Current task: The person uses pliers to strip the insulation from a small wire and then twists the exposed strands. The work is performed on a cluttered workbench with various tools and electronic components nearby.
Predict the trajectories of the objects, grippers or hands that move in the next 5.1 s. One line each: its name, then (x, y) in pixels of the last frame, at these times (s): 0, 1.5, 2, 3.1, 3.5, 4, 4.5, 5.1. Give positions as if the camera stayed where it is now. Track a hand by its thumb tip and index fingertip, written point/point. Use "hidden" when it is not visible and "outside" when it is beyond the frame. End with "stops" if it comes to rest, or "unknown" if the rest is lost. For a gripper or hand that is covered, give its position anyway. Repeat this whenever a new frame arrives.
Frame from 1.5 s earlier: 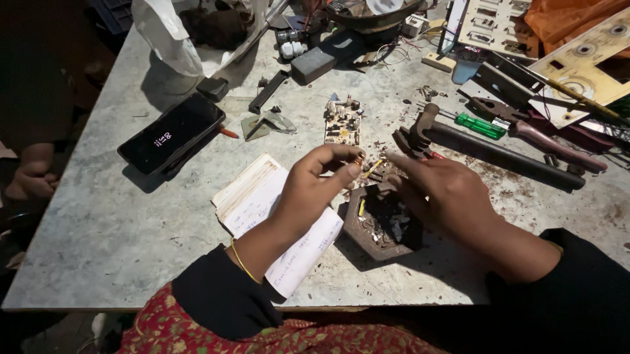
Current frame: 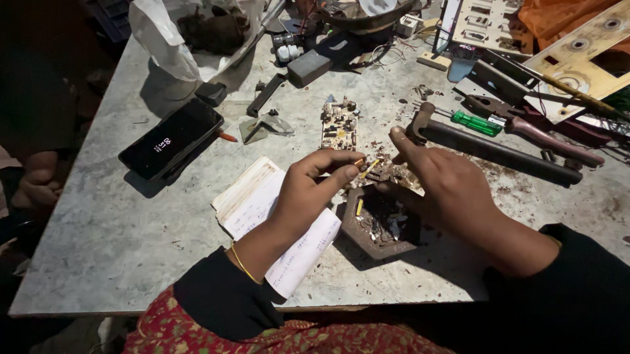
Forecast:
small copper wire coil: (360, 162) (354, 155) (379, 177) (386, 179) (388, 178) (383, 181) (387, 184) (385, 186)
left hand: (354, 170)/(362, 158) (353, 167)/(355, 148) (362, 197)/(366, 179) (299, 138)/(310, 128) (241, 126)/(261, 111) (309, 150)/(315, 132) (364, 197)/(367, 171) (322, 246)/(336, 197)
right hand: (387, 188)/(394, 132) (417, 157)/(429, 136) (398, 194)/(392, 175) (394, 185)/(394, 177) (398, 185)/(396, 176) (394, 188)/(397, 176) stops

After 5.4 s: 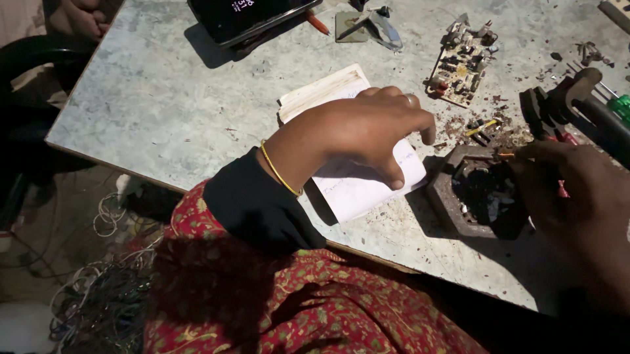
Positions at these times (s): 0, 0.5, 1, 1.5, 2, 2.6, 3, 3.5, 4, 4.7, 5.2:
small copper wire coil: (506, 153) (503, 153) (504, 154) (503, 154) (501, 154) (494, 158) (493, 155) (494, 152) (497, 147) hidden hidden
white handwritten notebook: (350, 145) (350, 145) (350, 145) (350, 145) (350, 145) (350, 145) (325, 115) (312, 103) (330, 126) (386, 63) (373, 120)
left hand: (393, 187)/(426, 141) (384, 177)/(415, 126) (386, 177)/(420, 130) (421, 138)/(421, 117) (435, 123)/(423, 106) (396, 204)/(416, 166) (363, 122)/(387, 90) (335, 75)/(354, 53) (375, 161)/(379, 121) (311, 36)/outside (335, 116)/(348, 71)
right hand: (516, 166)/(528, 156) (511, 165)/(525, 152) (511, 166)/(522, 155) (512, 167)/(523, 159) (510, 168)/(519, 159) (506, 175)/(507, 161) (507, 168)/(510, 155) (505, 158)/(507, 149) (510, 159)/(517, 145) (519, 163)/(526, 150) (497, 159)/(503, 142)

